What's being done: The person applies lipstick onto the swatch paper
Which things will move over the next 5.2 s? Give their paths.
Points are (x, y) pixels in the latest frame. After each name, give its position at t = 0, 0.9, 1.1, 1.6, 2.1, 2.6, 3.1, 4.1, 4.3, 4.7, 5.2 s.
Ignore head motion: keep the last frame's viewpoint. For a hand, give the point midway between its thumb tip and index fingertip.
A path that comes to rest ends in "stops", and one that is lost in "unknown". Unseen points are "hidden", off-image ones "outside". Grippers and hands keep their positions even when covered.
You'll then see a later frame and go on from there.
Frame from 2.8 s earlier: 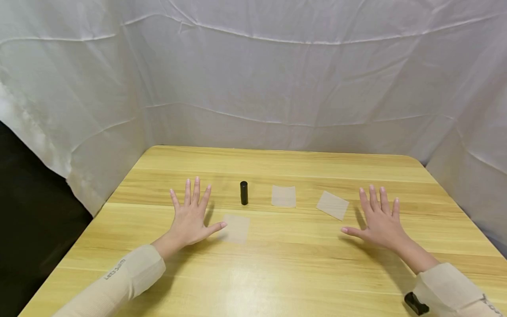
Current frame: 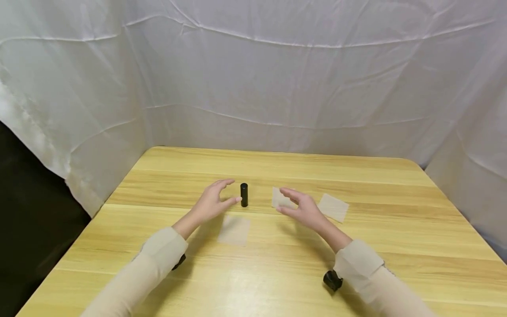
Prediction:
black lipstick cap: (244, 189) (244, 189) (244, 189) (244, 189) (244, 188) (242, 188) (248, 195) (261, 220) (264, 224) (268, 229) (266, 229)
red lipstick in black tube: (244, 203) (244, 203) (244, 203) (245, 200) (245, 199) (248, 198) (259, 202) (280, 221) (283, 225) (286, 229) (286, 230)
left hand: (239, 188) (245, 186) (246, 186) (247, 186) (247, 187) (245, 188) (247, 196) (258, 220) (263, 225) (271, 231) (274, 231)
right hand: (281, 198) (254, 197) (250, 197) (245, 199) (244, 200) (247, 200) (257, 204) (275, 225) (278, 229) (282, 234) (282, 233)

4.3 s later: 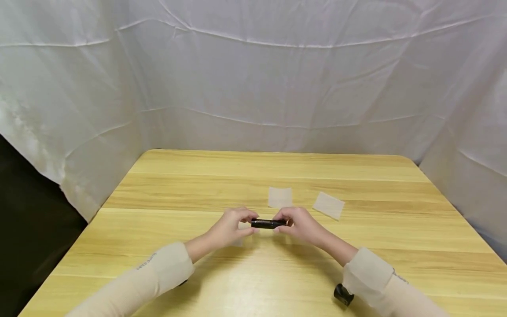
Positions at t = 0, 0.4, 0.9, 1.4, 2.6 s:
black lipstick cap: (261, 224) (264, 228) (262, 229) (262, 231) (269, 237)
red lipstick in black tube: (279, 224) (282, 228) (282, 229) (282, 231) (290, 237)
left hand: (259, 225) (267, 230) (270, 230) (269, 233) (275, 242)
right hand: (275, 228) (278, 233) (278, 232) (276, 236) (286, 243)

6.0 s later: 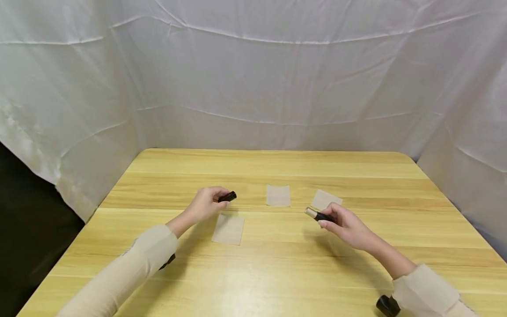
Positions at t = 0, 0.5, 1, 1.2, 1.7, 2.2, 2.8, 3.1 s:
red lipstick in black tube: hidden (312, 220) (308, 221) (306, 219) (302, 221) (301, 219) (303, 212) (301, 208)

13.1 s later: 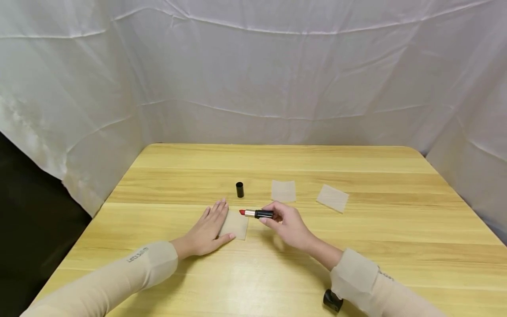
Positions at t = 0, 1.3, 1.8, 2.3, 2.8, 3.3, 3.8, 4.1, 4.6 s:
red lipstick in black tube: (258, 214) (248, 217) (245, 217) (241, 219) (236, 219) (237, 219) (240, 220) (243, 221) (246, 225)
right hand: (262, 216) (250, 219) (246, 220) (243, 220) (239, 220) (239, 220) (242, 222) (246, 223) (249, 227)

